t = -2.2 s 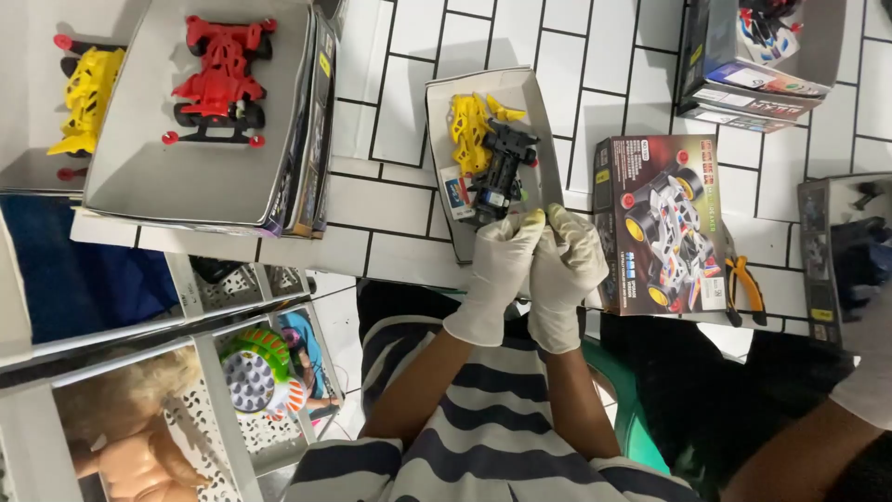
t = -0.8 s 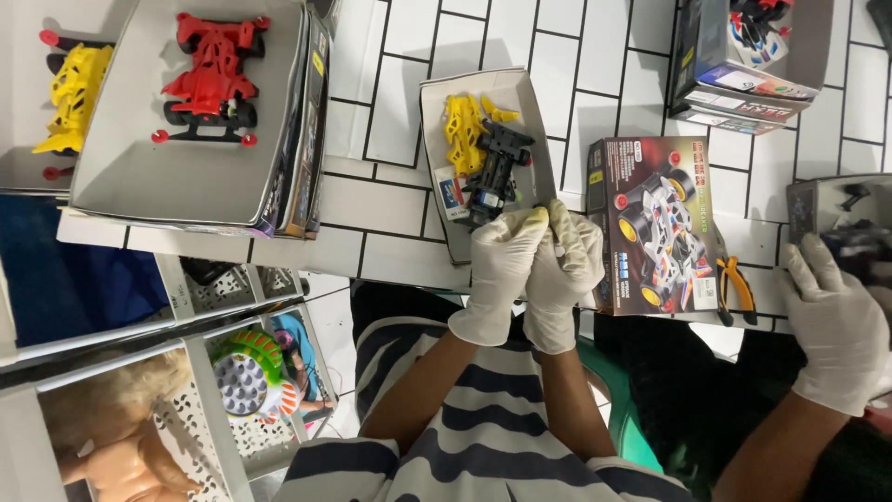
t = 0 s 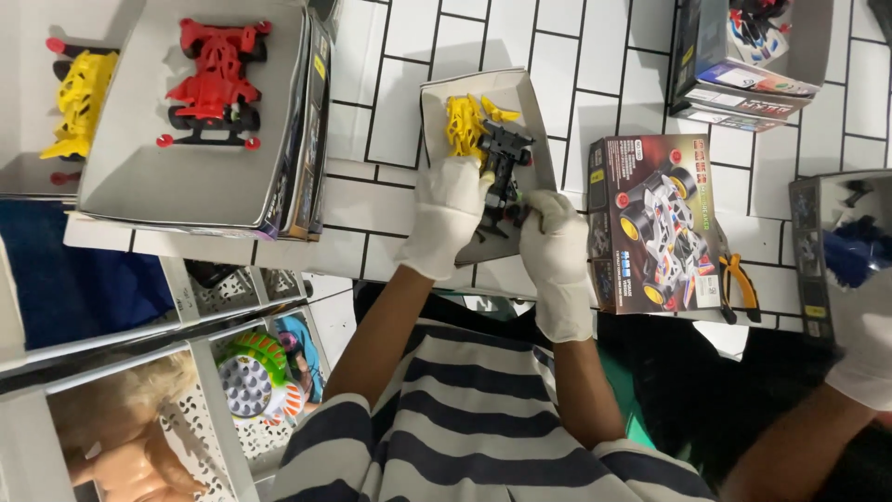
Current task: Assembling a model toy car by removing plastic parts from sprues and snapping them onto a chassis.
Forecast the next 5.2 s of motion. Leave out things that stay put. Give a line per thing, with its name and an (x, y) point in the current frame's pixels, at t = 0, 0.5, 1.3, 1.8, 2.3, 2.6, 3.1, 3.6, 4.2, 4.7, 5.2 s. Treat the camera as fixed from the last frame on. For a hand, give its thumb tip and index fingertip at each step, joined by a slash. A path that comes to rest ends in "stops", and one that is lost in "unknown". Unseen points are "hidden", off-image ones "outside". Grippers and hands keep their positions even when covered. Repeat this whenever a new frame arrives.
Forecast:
black toy car chassis: (499, 170) (486, 128) (499, 151) (497, 176) (517, 183) (484, 184) (484, 176) (486, 180) (500, 152) (467, 155) (449, 150)
left hand: (497, 177)/(478, 176) (478, 154)/(463, 147) (486, 219)/(476, 184) (443, 135)/(458, 143) (518, 163)/(536, 172) (460, 148)/(485, 166) (457, 129)/(479, 150) (469, 160)/(457, 161) (474, 149)/(465, 152) (462, 126)/(458, 139) (442, 177)/(436, 165)
right hand: (533, 211)/(520, 200) (525, 174)/(528, 164) (556, 156)/(566, 154) (528, 130)/(545, 119) (537, 118)/(538, 97) (545, 134)/(549, 120) (508, 219)/(503, 196) (487, 226)/(486, 211) (480, 221)/(476, 218) (516, 201)/(519, 188) (498, 177)/(503, 164)

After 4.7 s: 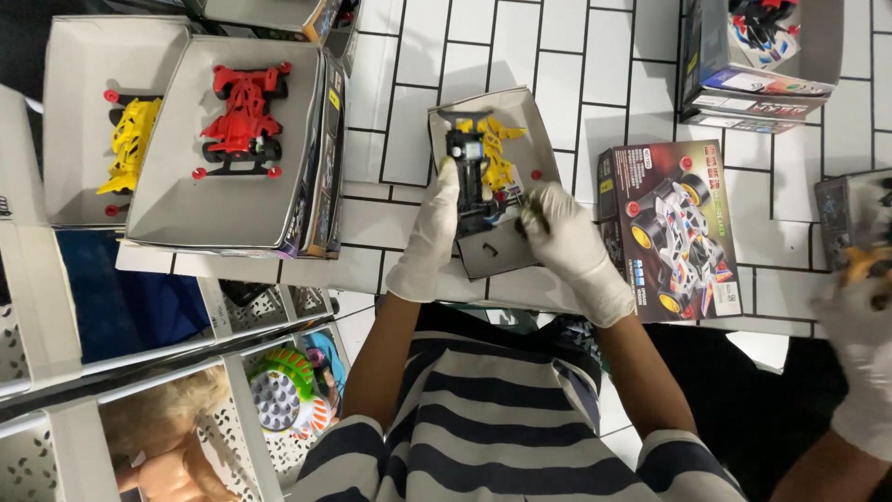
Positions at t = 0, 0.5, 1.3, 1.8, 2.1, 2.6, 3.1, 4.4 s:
black toy car chassis: (470, 174) (460, 169) (460, 157) (505, 193) (518, 193) (501, 177) (503, 191) (503, 191)
metal axle with small wheel: hidden hidden hidden hidden hidden (546, 205) (507, 235) (553, 226)
left hand: (463, 148)/(463, 159) (454, 195)/(448, 183) (451, 167)/(457, 171) (496, 210)/(490, 217) (456, 211)/(467, 213) (483, 214)/(476, 220) (492, 203)/(485, 212) (551, 230)/(554, 235)
right hand: (523, 215)/(524, 203) (503, 193)/(506, 181) (519, 199)/(517, 198) (519, 213)/(523, 201) (532, 214)/(537, 203) (559, 206)/(566, 200) (502, 244)/(513, 224) (544, 229)/(558, 223)

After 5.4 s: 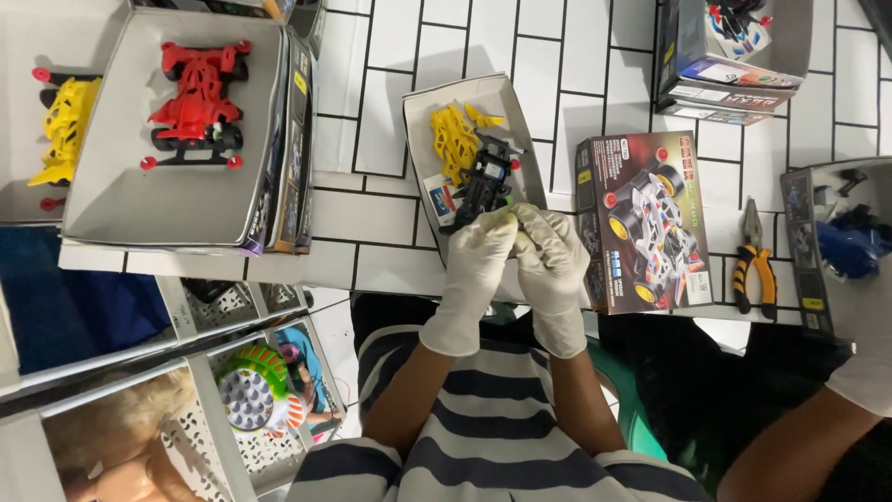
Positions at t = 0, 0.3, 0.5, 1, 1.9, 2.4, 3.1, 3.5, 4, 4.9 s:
black toy car chassis: (485, 184) (485, 184) (485, 184) (485, 184) (485, 184) (487, 184) (475, 187) (455, 212) (450, 224) (431, 259)
metal axle with small wheel: (514, 220) (520, 218) (521, 222) (532, 230) (531, 217) hidden hidden hidden hidden (429, 234)
left hand: (506, 213)/(510, 211) (523, 215)/(516, 217) (521, 223)/(517, 224) (537, 225)/(531, 225) (524, 213)/(516, 211) (469, 196)/(456, 194) (470, 181)/(462, 159) (443, 218)/(442, 205) (442, 225)/(440, 215) (429, 247)/(452, 227)
right hand: (512, 225)/(519, 210) (522, 228)/(524, 218) (517, 235)/(524, 221) (526, 230)/(538, 224) (531, 210)/(542, 214) (505, 199)/(501, 175) (489, 191)/(482, 151) (472, 214)/(465, 185) (464, 211)/(456, 190) (460, 252)/(451, 231)

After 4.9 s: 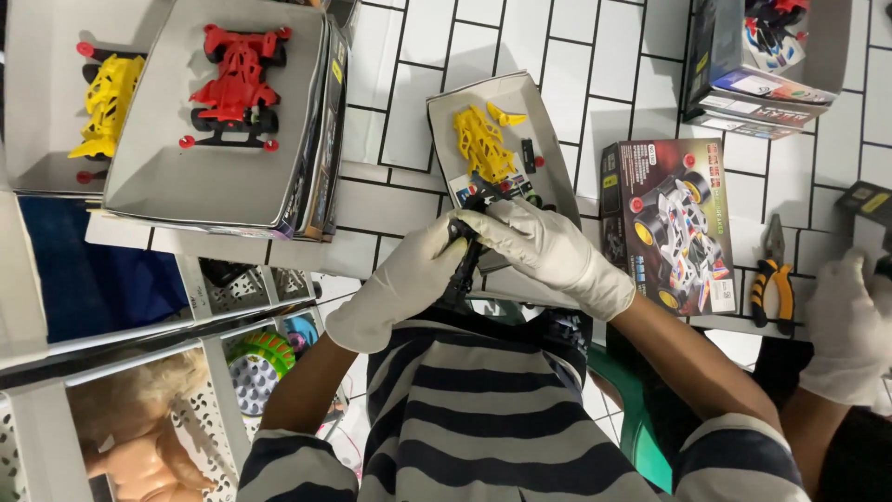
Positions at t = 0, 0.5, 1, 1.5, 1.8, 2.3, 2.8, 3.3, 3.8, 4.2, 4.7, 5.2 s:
black toy car chassis: (467, 251) (466, 217) (479, 226) (483, 228) (479, 232) (479, 230) (487, 220) (486, 217) (492, 185) (497, 159) (494, 177) (487, 151)
metal axle with small wheel: (459, 227) (441, 204) (454, 215) hidden hidden hidden hidden hidden hidden hidden (563, 196) (528, 208)
left hand: (459, 241)/(481, 223) (458, 222)/(466, 195) (480, 223)/(477, 216) (478, 232)/(474, 219) (472, 230)/(470, 225) (471, 229)/(472, 217) (475, 231)/(474, 218) (478, 218)/(473, 204) (531, 163)/(518, 162) (485, 161)/(472, 161) (492, 194)/(460, 160) (531, 218)/(532, 199)
right hand: (488, 248)/(480, 226) (514, 215)/(524, 207) (503, 213)/(497, 198) (498, 219)/(495, 212) (538, 208)/(543, 187) (509, 215)/(496, 216) (496, 221)/(490, 222) (498, 221)/(489, 214) (554, 221)/(547, 214) (500, 231)/(518, 187) (547, 198)/(578, 182) (530, 221)/(542, 213)

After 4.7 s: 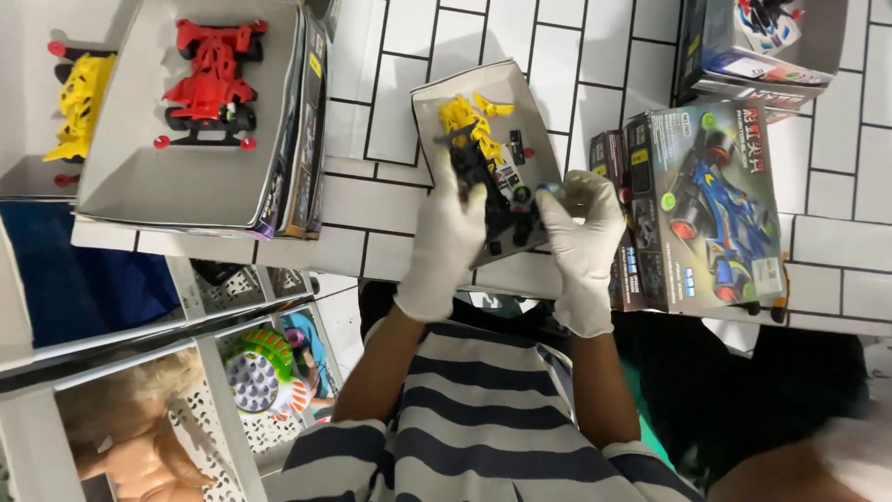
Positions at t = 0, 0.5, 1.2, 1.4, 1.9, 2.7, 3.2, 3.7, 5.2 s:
black toy car chassis: (477, 174) (460, 152) stops
orange and black pliers: (783, 286) (783, 286) (786, 263) (788, 266) (629, 316) (518, 257) (514, 252) (529, 243) (528, 249)
metal axle with small wheel: (552, 190) (517, 203) (456, 192) (457, 192) (473, 201) (467, 219) (465, 215) (472, 213) (485, 202)
left hand: (479, 190)/(446, 156) (520, 213)/(520, 194) (475, 192)/(476, 178) (482, 190)/(483, 175) (495, 213)/(499, 194) (492, 222)/(488, 208) (490, 217)/(483, 201) (495, 217)/(487, 199) (502, 201)/(497, 187)
right hand: (536, 192)/(567, 175) (519, 216)/(531, 208) (747, 275)/(769, 273) (767, 280)/(771, 286) (605, 329)/(611, 301) (502, 295)/(504, 273) (510, 288)/(501, 274) (530, 272)/(512, 258) (521, 276)/(512, 265)

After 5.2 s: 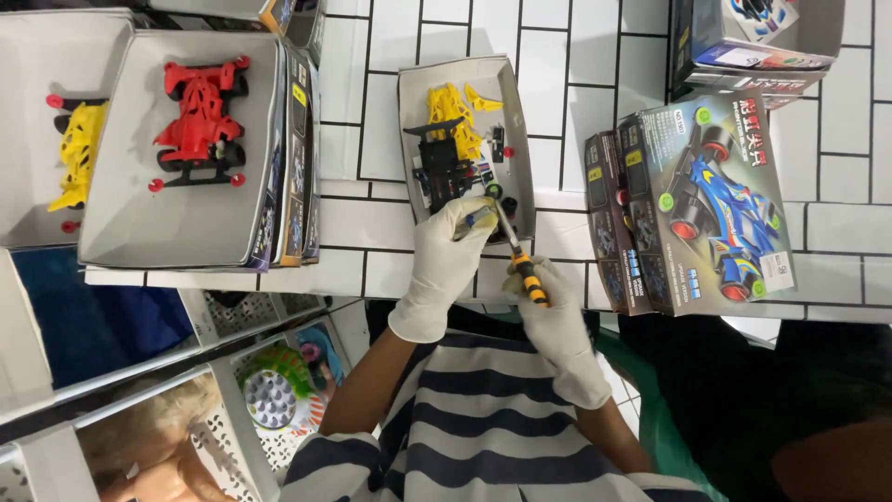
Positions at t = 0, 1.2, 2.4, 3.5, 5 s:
orange and black pliers: (521, 262) (555, 203) (554, 195) (558, 243) (558, 243)
gray cardboard tray of car parts: (466, 152) (462, 156) (465, 162) (481, 138) (441, 222)
empty gray cardboard box half: hidden hidden hidden (493, 224) (477, 94)
left hand: (494, 214)/(488, 200) (471, 241)/(413, 183) (474, 247)/(414, 184) (466, 233)/(416, 177) (385, 261)/(382, 216)
right hand: (520, 287)/(509, 277) (518, 228)/(526, 200) (527, 216)/(530, 214) (542, 181)/(535, 142) (529, 99)/(538, 97)

